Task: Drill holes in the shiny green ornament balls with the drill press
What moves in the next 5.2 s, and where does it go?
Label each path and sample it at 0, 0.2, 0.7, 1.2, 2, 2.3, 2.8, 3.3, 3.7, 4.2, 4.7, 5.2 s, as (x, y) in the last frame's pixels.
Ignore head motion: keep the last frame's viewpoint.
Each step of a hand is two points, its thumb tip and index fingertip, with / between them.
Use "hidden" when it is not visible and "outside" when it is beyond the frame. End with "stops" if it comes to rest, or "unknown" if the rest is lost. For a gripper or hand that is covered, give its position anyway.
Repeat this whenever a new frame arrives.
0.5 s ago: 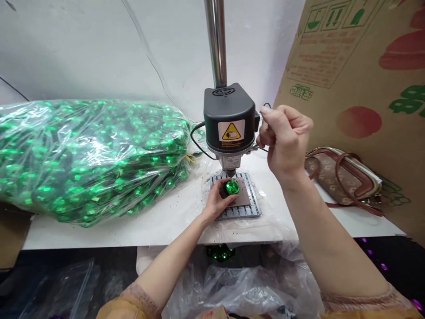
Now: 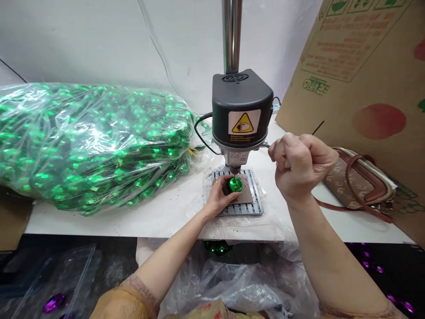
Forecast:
shiny green ornament ball: (235, 184) (235, 185) (235, 184) (235, 184) (229, 187) (235, 264) (219, 251) hidden hidden hidden hidden hidden
shiny green ornament ball: hidden hidden hidden hidden hidden hidden hidden hidden hidden (202, 164) (212, 183) (224, 179)
drill press feed lever: (268, 146) (268, 146) (267, 148) (267, 149) (270, 138) (270, 140) (269, 140) (268, 139) (268, 136) (268, 136) (268, 140) (271, 139)
left hand: (240, 193)/(233, 178) (240, 193)/(233, 178) (240, 193)/(233, 178) (241, 192)/(234, 178) (237, 194)/(228, 181) (232, 275)/(243, 270) (209, 253)/(212, 254) (193, 174)/(195, 165) (206, 159)/(209, 154) (196, 159)/(199, 156) (208, 180)/(207, 175) (225, 180)/(219, 174)
right hand: (284, 137)/(296, 167) (284, 142)/(298, 169) (279, 158)/(293, 177) (279, 163)/(292, 181) (279, 90)/(291, 124) (282, 95)/(291, 125) (283, 98)/(291, 126) (282, 98)/(287, 128) (283, 95)/(287, 128) (282, 96)/(287, 128) (283, 93)/(290, 126) (294, 79)/(291, 124)

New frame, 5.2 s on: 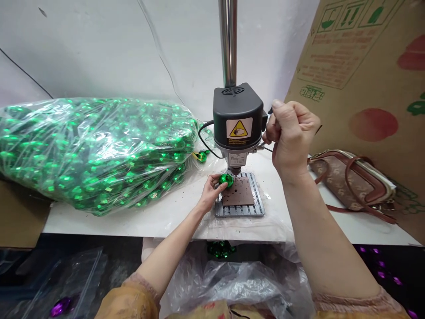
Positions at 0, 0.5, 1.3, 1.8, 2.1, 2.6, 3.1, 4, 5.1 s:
shiny green ornament ball: (226, 181) (232, 183) (237, 187) (237, 187) (236, 186) (236, 186) (236, 187) hidden hidden
shiny green ornament ball: (202, 157) (202, 157) (202, 157) (202, 157) (202, 157) (202, 157) (202, 157) (202, 157) (213, 182)
drill press feed lever: (264, 142) (264, 144) (263, 147) (262, 148) (262, 149) (263, 151) (262, 140) stops
left hand: (227, 182)/(221, 176) (236, 189)/(228, 179) (241, 192)/(235, 182) (241, 193)/(234, 182) (240, 192)/(234, 182) (240, 192)/(234, 181) (241, 191)/(234, 181) (208, 189)/(213, 191) (210, 177)/(210, 175)
right hand: (277, 93)/(281, 129) (280, 93)/(282, 129) (277, 113)/(285, 145) (275, 147)/(286, 170) (273, 154)/(286, 174) (270, 167)/(283, 182) (268, 101)/(279, 126) (270, 104)/(279, 126) (270, 98)/(279, 127)

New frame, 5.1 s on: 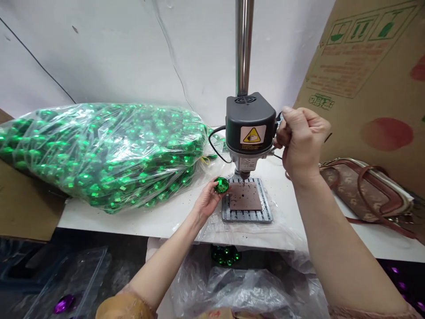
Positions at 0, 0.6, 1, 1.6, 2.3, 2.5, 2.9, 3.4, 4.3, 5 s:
shiny green ornament ball: (221, 185) (237, 185) (240, 187) (242, 189) (244, 190) (245, 190) (245, 191) (245, 190) (244, 191) (229, 256)
drill press feed lever: (274, 146) (275, 147) (277, 147) (276, 146) (275, 152) (274, 152) (274, 155) (273, 156) (275, 145) (275, 145)
left hand: (219, 180)/(218, 178) (240, 190)/(233, 179) (245, 193)/(238, 180) (246, 194)/(241, 182) (248, 199)/(244, 185) (248, 199)/(244, 185) (248, 199)/(244, 185) (249, 199)/(244, 185) (248, 198)/(243, 185) (226, 257)/(233, 250)
right hand: (283, 107)/(292, 133) (283, 104)/(290, 132) (286, 103)/(293, 132) (285, 104)/(293, 133) (289, 126)/(297, 155) (290, 145)/(300, 171) (288, 157)/(298, 177) (283, 168)/(298, 184) (283, 111)/(293, 130) (281, 111)/(289, 131)

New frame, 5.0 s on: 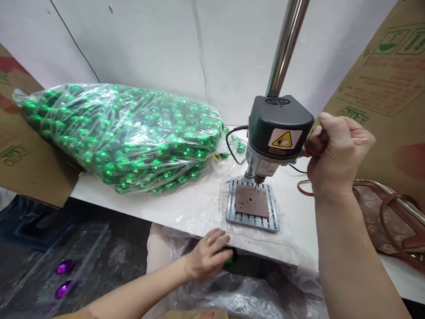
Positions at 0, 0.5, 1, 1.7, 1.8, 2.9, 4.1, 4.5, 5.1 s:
shiny green ornament ball: hidden hidden hidden (243, 188) (246, 191) (251, 193) (252, 194) (253, 194) (233, 257)
drill press feed lever: (303, 152) (303, 148) (303, 148) (304, 151) (304, 152) (300, 159) (298, 165) (300, 159) (303, 154)
right hand: (319, 117)/(325, 140) (316, 116)/(322, 142) (318, 113)/(321, 142) (325, 112)/(326, 140) (325, 112)/(327, 140) (327, 141)/(328, 173) (305, 183)/(316, 201) (324, 146)/(326, 175) (323, 123)/(325, 151)

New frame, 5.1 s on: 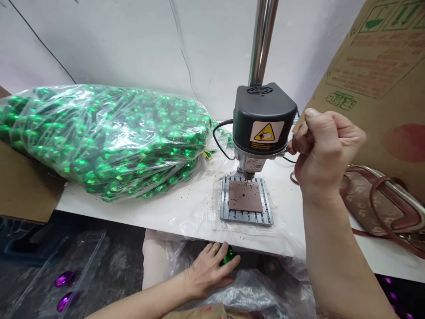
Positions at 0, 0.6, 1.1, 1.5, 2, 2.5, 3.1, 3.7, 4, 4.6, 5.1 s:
shiny green ornament ball: hidden hidden (216, 158) (224, 178) (239, 183) (244, 188) (246, 191) (246, 191) (246, 192) (247, 190) (242, 229)
drill press feed lever: (288, 148) (288, 147) (287, 147) (287, 149) (290, 151) (290, 152) (290, 153) (285, 156) (285, 159) (285, 159) (288, 150)
right hand: (307, 113)/(310, 144) (306, 112)/(309, 144) (308, 112)/(310, 145) (309, 114)/(311, 146) (312, 110)/(313, 145) (314, 108)/(314, 145) (313, 114)/(314, 149) (305, 158)/(312, 184) (297, 170)/(308, 190) (296, 173)/(306, 195) (307, 114)/(313, 145)

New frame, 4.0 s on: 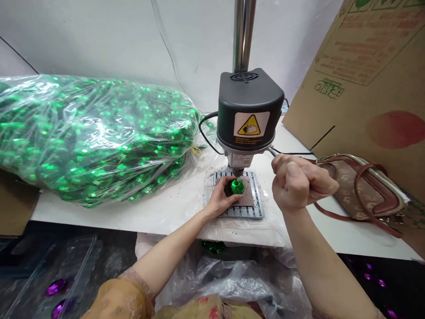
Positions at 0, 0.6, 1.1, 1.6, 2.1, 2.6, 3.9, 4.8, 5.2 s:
shiny green ornament ball: (237, 187) (238, 185) (234, 225) hidden hidden hidden hidden hidden hidden
shiny green ornament ball: hidden hidden hidden hidden hidden (206, 154) (236, 186) stops
drill press feed lever: (273, 153) (274, 154) (276, 144) (274, 144) (274, 138) (273, 140) (278, 145) (274, 150) (274, 153)
left hand: (243, 195)/(235, 179) (243, 195)/(235, 180) (240, 237)/(237, 217) (211, 204)/(217, 204) unknown
right hand: (286, 165)/(298, 186) (285, 169)/(295, 190) (296, 103)/(302, 138) (297, 103)/(303, 138) (296, 102)/(301, 141) (296, 102)/(301, 139) (314, 93)/(305, 137) (297, 152)/(301, 178) (288, 164)/(298, 186)

